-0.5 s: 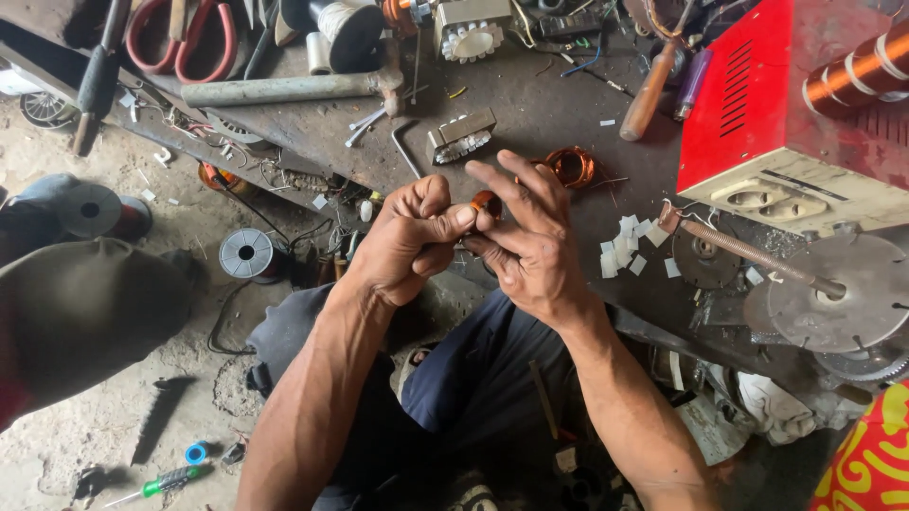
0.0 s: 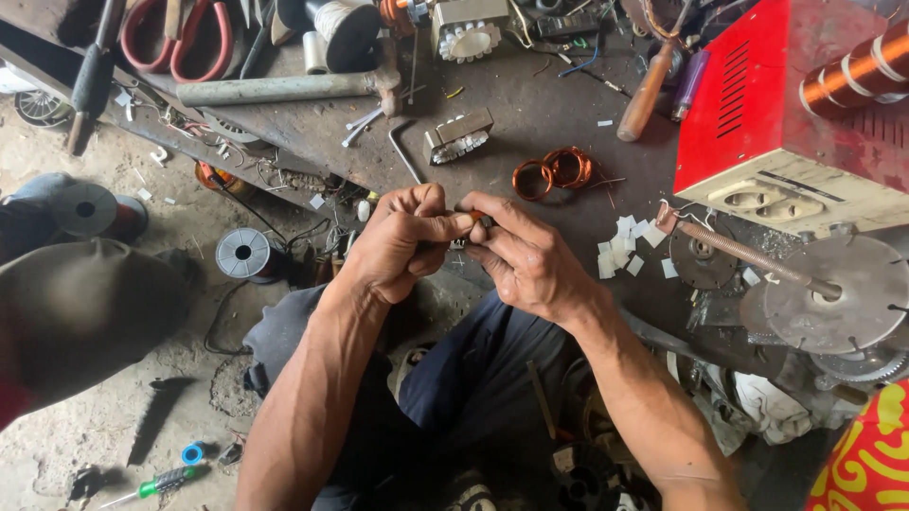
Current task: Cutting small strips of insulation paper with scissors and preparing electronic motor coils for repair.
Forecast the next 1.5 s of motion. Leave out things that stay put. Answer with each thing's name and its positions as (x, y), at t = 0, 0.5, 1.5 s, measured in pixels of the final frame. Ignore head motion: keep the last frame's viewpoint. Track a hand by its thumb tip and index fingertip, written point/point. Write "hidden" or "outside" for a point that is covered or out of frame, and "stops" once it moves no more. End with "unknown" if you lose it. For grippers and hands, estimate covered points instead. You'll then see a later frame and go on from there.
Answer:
left hand: (472, 217)/(417, 222) (469, 200)/(419, 214) (446, 240)/(457, 236)
right hand: (463, 248)/(477, 246) (473, 232)/(493, 232) (482, 231)/(495, 231)

